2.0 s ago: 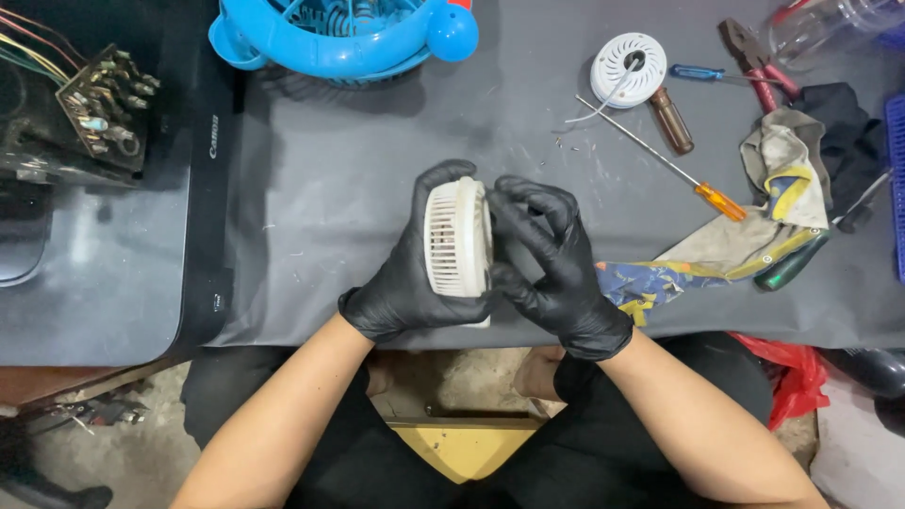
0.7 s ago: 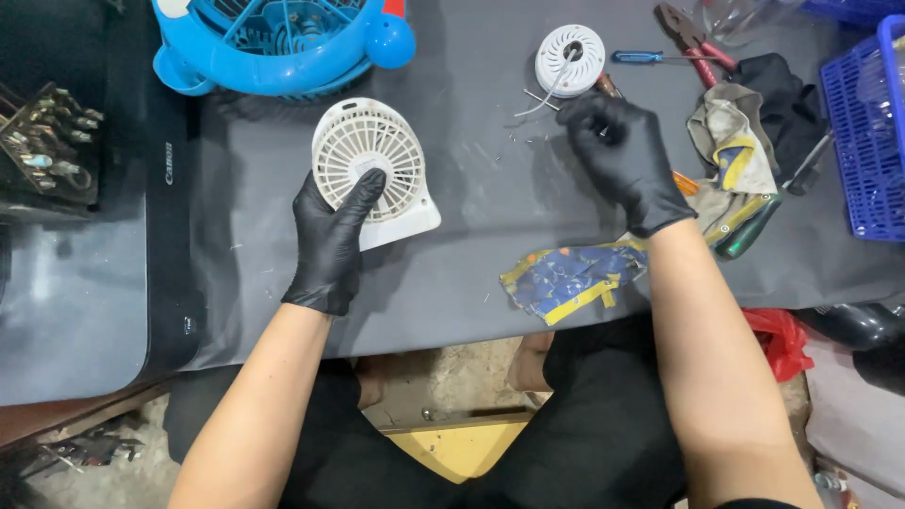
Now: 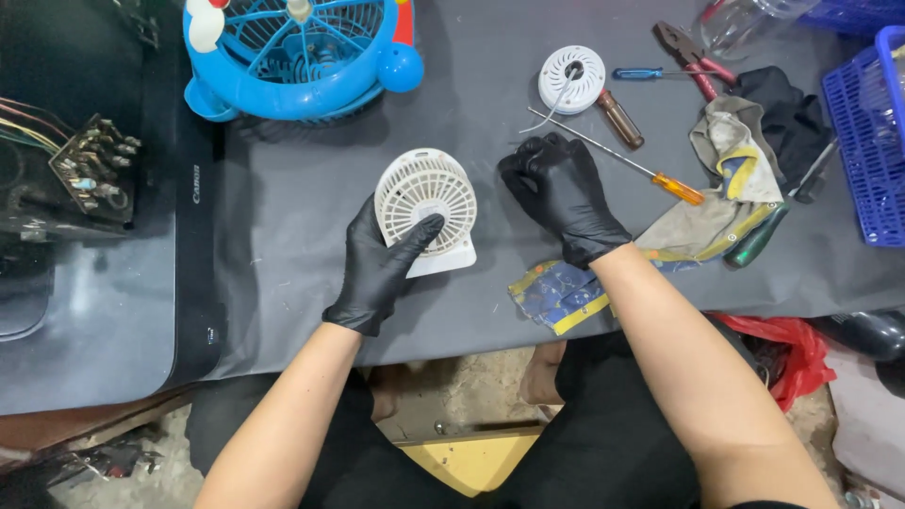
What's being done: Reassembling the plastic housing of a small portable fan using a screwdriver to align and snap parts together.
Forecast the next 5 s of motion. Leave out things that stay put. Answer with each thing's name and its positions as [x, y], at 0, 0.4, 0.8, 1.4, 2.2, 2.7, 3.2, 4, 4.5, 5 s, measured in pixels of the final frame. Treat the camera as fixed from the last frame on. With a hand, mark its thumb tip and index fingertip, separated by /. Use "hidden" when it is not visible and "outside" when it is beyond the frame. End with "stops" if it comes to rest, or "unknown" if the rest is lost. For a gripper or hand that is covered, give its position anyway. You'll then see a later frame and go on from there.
small white portable fan: [426, 211] [459, 229] [459, 233] [458, 236] [471, 245] [463, 237] [460, 235] [439, 204] stops
left hand: [443, 217]/[417, 187] [475, 247]/[445, 216] [469, 248]/[442, 223] [466, 246]/[443, 228] [479, 261]/[460, 216] [472, 258]/[448, 224] [474, 249]/[446, 214] [437, 200]/[424, 166] [477, 219]/[473, 212] [476, 226]/[480, 222]
right hand: [512, 177]/[509, 171] [495, 194]/[502, 186] [491, 200]/[496, 191] [488, 206]/[492, 199] [503, 202]/[504, 192] [499, 196]/[502, 191] [515, 188]/[518, 187] [511, 167]/[506, 171] [480, 202]/[474, 200] [485, 214]/[485, 223]

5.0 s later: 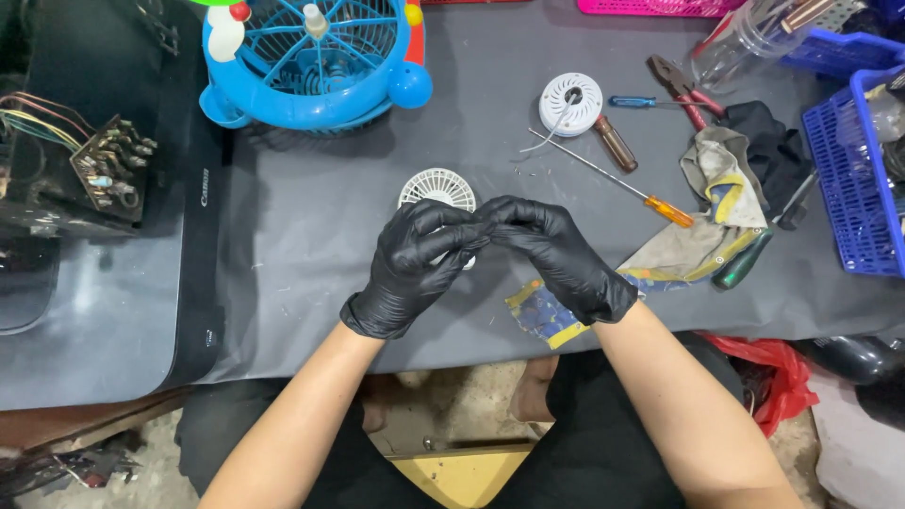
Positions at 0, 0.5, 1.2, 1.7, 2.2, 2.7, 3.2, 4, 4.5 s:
left hand: [476, 238]/[480, 235] [468, 225]/[478, 225] [447, 204]/[438, 192] [479, 238]/[470, 240] [539, 341]/[532, 332] [545, 377]/[533, 386] [555, 389]/[542, 396] [414, 197]/[386, 176] [450, 220]/[408, 183]
right hand: [485, 227]/[485, 235] [479, 216]/[480, 215] [529, 208]/[532, 204] [522, 179]/[525, 130] [584, 212]/[532, 143] [591, 235]/[523, 146] [568, 224]/[510, 144] [551, 202]/[550, 197] [523, 209]/[519, 200]

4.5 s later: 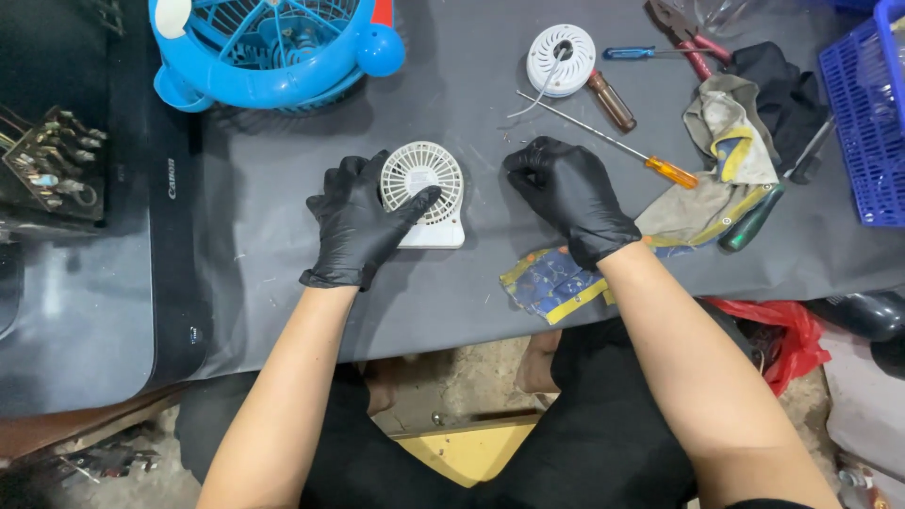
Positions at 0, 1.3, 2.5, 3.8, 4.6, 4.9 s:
small white portable fan: [423, 194] [431, 253] [432, 260] [442, 260] [451, 275] [460, 286]
left hand: [433, 196]/[387, 159] [460, 257]/[418, 201] [455, 257]/[419, 223] [449, 262]/[442, 229] [468, 271]/[438, 238] [483, 290]/[434, 243]
right hand: [514, 179]/[509, 170] [470, 207]/[475, 194] [477, 206]/[473, 204] [470, 218]/[473, 213] [479, 222]/[475, 212] [482, 233]/[484, 226]

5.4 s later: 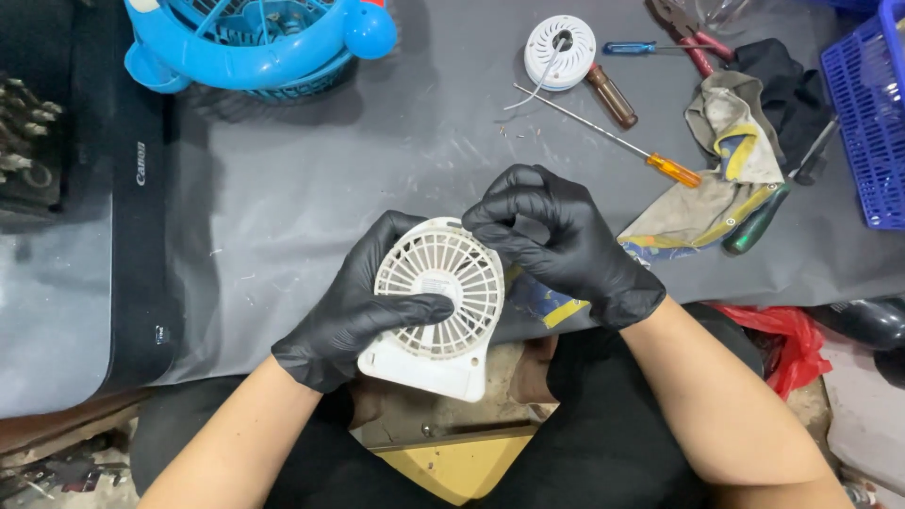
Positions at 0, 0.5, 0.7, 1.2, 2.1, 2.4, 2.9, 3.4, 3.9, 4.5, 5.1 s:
small white portable fan: [436, 304] [421, 315] [420, 318] [424, 320] [430, 314] [432, 312] [429, 303] [431, 300] [432, 297] [431, 299] [409, 254]
left hand: [445, 305]/[435, 235] [430, 299]/[440, 246] [428, 304]/[436, 251] [433, 330]/[440, 252] [443, 325]/[441, 251] [444, 322]/[440, 248] [444, 312]/[431, 246] [445, 311]/[429, 244] [448, 309]/[429, 242] [444, 310]/[428, 244] [422, 257]/[397, 197]
right hand: [470, 227]/[469, 223] [492, 236]/[473, 233] [490, 238]/[476, 243] [501, 237]/[472, 240] [475, 258]/[471, 245] [487, 239]/[473, 240] [484, 240]/[471, 232] [478, 238]/[468, 233] [474, 239]/[464, 229] [482, 226]/[465, 229] [655, 168]/[651, 126]

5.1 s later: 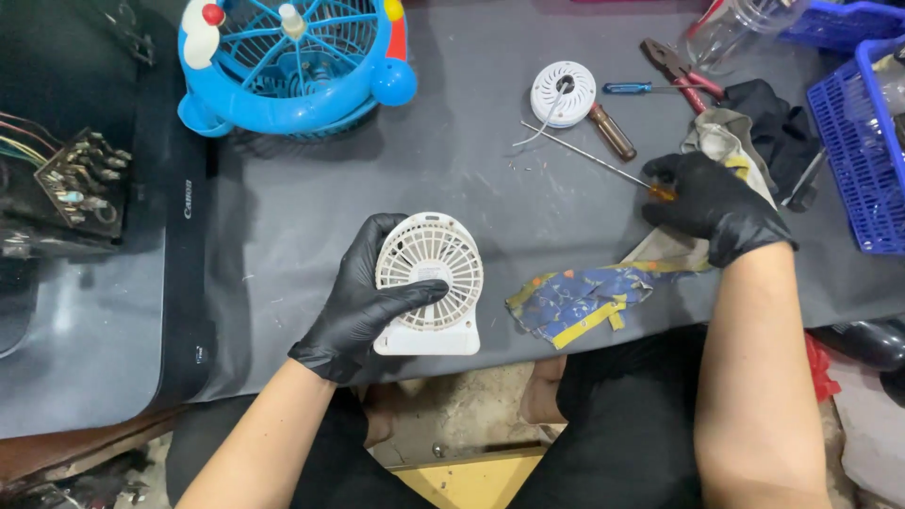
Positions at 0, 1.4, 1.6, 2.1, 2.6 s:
small white portable fan: [428, 283] [405, 243] stops
long orange-handled screwdriver: [600, 161] [652, 174] [619, 197] [644, 214] [645, 218]
left hand: [441, 286]/[417, 232] [420, 243]/[378, 204] stops
right hand: [652, 199]/[648, 160] [762, 172]/[746, 170] [710, 190]/[703, 192] [720, 216]/[738, 218] [718, 222]/[735, 229]

